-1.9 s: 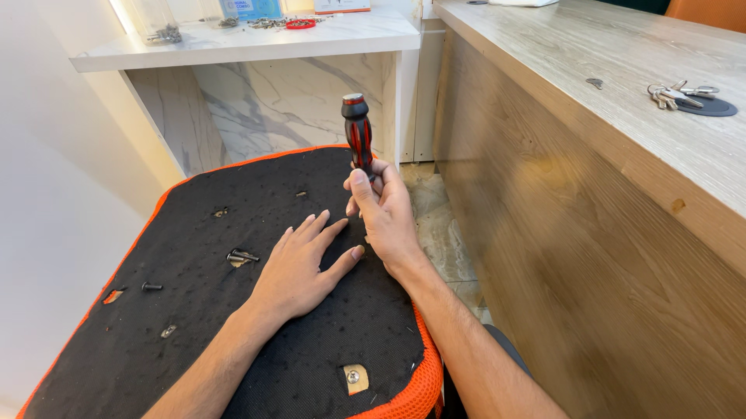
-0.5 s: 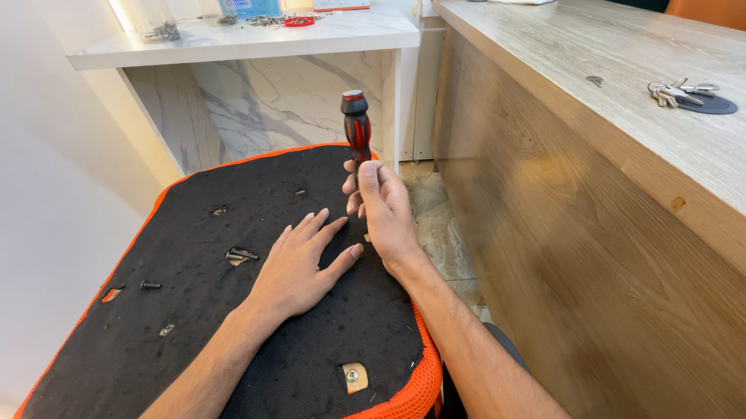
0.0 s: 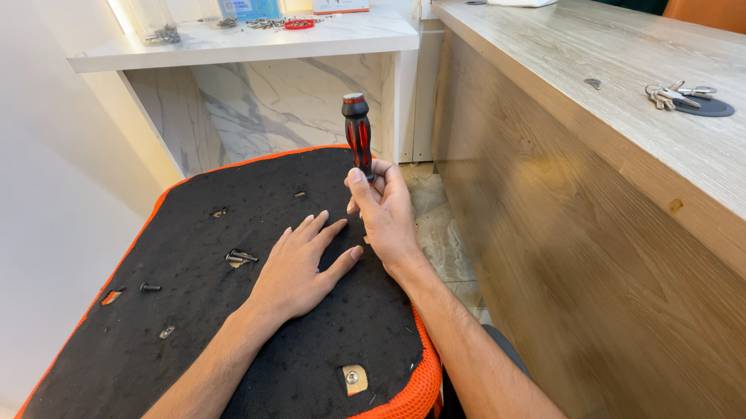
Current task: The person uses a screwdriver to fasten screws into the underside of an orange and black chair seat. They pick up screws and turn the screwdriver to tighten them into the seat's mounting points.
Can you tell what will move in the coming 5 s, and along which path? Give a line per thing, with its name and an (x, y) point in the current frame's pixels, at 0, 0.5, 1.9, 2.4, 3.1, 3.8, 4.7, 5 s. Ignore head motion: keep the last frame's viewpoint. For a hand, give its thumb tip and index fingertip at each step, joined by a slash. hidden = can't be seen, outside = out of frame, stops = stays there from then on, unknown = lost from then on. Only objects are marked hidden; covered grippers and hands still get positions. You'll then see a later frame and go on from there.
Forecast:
red and black screwdriver: (360, 149) (360, 154) (376, 145) (383, 147) (367, 152) (377, 151) (363, 151) (358, 154)
right hand: (360, 170)/(355, 166) (352, 176)/(353, 172) (377, 164)/(357, 161) (386, 162)/(361, 166) (367, 170)/(360, 169) (386, 168)/(357, 163) (374, 170)/(356, 160) (355, 175)/(354, 169)

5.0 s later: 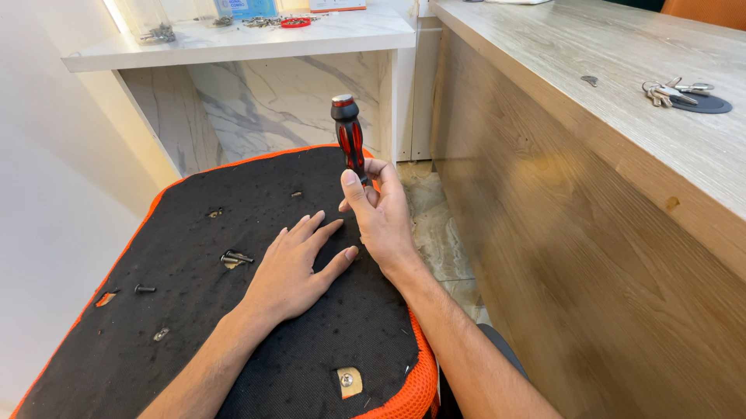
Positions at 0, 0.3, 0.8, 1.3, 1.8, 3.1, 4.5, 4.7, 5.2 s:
red and black screwdriver: (353, 151) (360, 145) (369, 147) (352, 152) (360, 149) (356, 157) (365, 148) (360, 147) (357, 147)
right hand: (350, 173)/(350, 167) (371, 165)/(346, 163) (364, 166)/(357, 163) (356, 169)/(346, 166) (357, 169)/(355, 162) (378, 162)/(354, 161) (361, 170)/(354, 165) (368, 166)/(347, 164) (360, 168)/(350, 164)

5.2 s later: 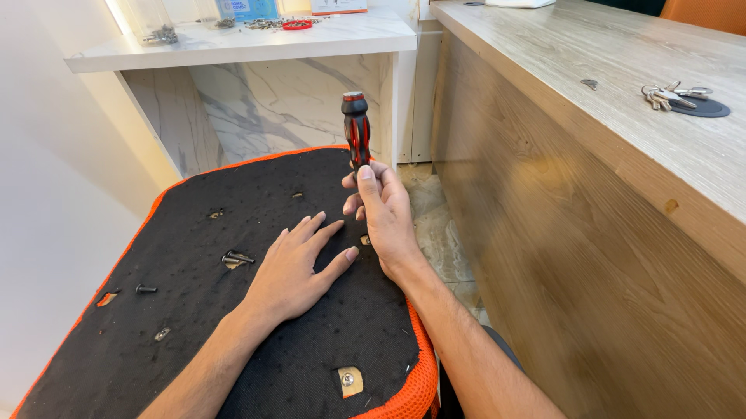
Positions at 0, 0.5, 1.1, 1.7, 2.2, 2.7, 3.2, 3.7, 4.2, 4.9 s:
red and black screwdriver: (359, 148) (347, 153) (369, 151) (381, 153) (382, 154) (352, 159) (363, 152) (378, 157) (395, 156) (376, 158)
right hand: (362, 169)/(352, 165) (354, 174)/(352, 167) (365, 211)/(353, 190) (369, 203)/(360, 208) (365, 201)/(362, 211) (357, 211)/(358, 212) (363, 208)/(367, 201) (362, 209)/(368, 204) (371, 204)/(363, 203) (360, 212)/(367, 213)

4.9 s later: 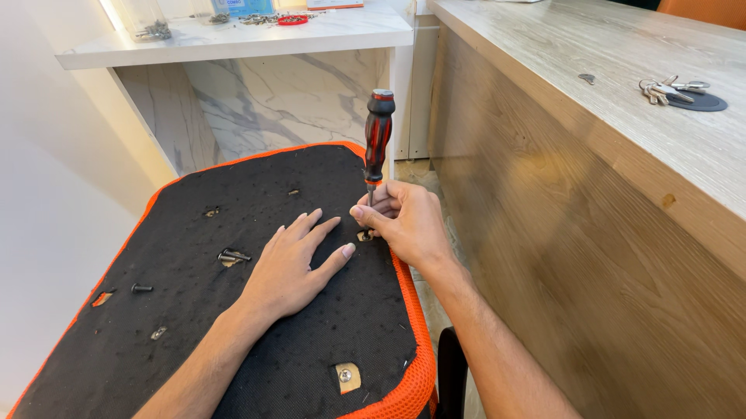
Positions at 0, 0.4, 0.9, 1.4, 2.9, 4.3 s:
red and black screwdriver: (374, 152) (380, 149) (336, 155) (373, 152) (352, 153) (374, 151)
right hand: (359, 208)/(365, 209) (368, 201)/(353, 198) (353, 207)/(347, 211) (360, 207)/(363, 208) (360, 205)/(346, 205) (362, 203)/(354, 203)

